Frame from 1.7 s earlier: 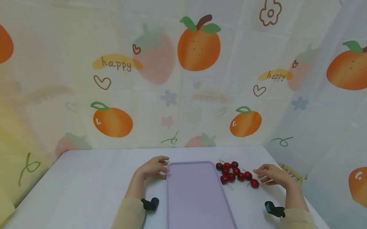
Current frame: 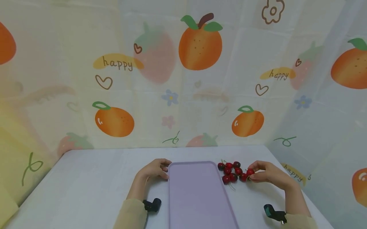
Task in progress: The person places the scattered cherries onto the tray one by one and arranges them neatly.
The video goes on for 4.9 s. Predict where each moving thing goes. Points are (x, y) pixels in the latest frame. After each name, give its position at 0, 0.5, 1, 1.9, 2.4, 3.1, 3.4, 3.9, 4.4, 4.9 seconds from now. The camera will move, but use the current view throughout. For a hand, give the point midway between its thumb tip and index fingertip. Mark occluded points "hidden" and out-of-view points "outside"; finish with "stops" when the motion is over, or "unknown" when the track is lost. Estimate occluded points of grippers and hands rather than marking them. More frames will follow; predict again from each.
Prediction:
red cherry: (251, 172) (236, 165) (214, 159) (183, 163) (178, 166) (175, 168) stops
right hand: (245, 173) (230, 165) (208, 157) (180, 160) (174, 164) (171, 167) (171, 167) (173, 164) (176, 163) (194, 149)

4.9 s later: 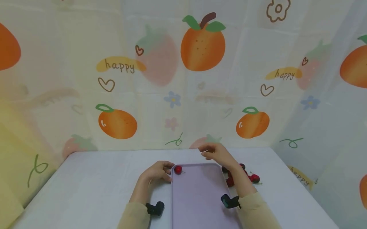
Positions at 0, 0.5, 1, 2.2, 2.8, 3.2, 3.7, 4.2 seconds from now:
red cherry: (255, 179) (255, 179) (255, 179) (256, 178) (257, 179) (255, 177) (253, 173) (251, 163)
right hand: (197, 151) (233, 150) (249, 162) (249, 170) (248, 170) (250, 169) (253, 164) (252, 157)

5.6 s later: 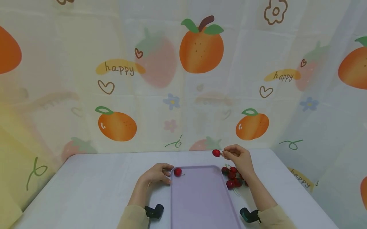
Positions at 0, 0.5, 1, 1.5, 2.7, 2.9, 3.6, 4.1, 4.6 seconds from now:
red cherry: (216, 153) (199, 158) (187, 164) (183, 169) (177, 181) stops
right hand: (221, 150) (204, 154) (191, 161) (186, 165) (180, 178) (181, 178) (181, 178) (188, 165) (204, 155)

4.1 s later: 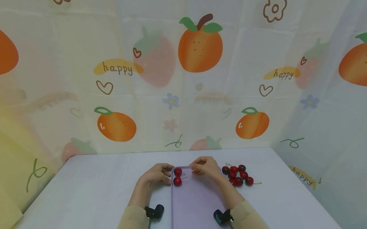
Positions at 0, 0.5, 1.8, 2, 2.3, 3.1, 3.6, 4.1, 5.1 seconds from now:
right hand: (188, 165) (204, 154) (251, 167) (253, 173) (255, 177) (256, 183) (255, 184) (255, 182) (256, 176)

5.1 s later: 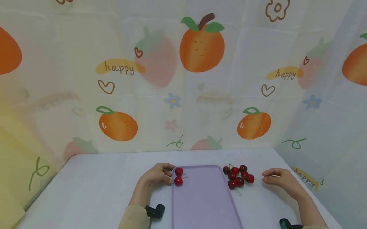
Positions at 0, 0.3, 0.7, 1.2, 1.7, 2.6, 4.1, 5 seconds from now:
red cherry: (250, 179) (249, 177) (247, 174) (239, 172) (225, 173) (203, 174) (180, 188) (179, 190)
right hand: (257, 176) (257, 175) (257, 172) (248, 169) (235, 169) (213, 171) (190, 183) (188, 185)

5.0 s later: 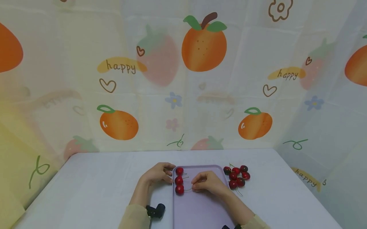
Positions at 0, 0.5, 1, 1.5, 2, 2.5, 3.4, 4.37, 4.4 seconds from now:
right hand: (189, 184) (189, 183) (189, 183) (191, 178) (203, 166) (234, 155) (244, 169) (242, 176) (241, 177)

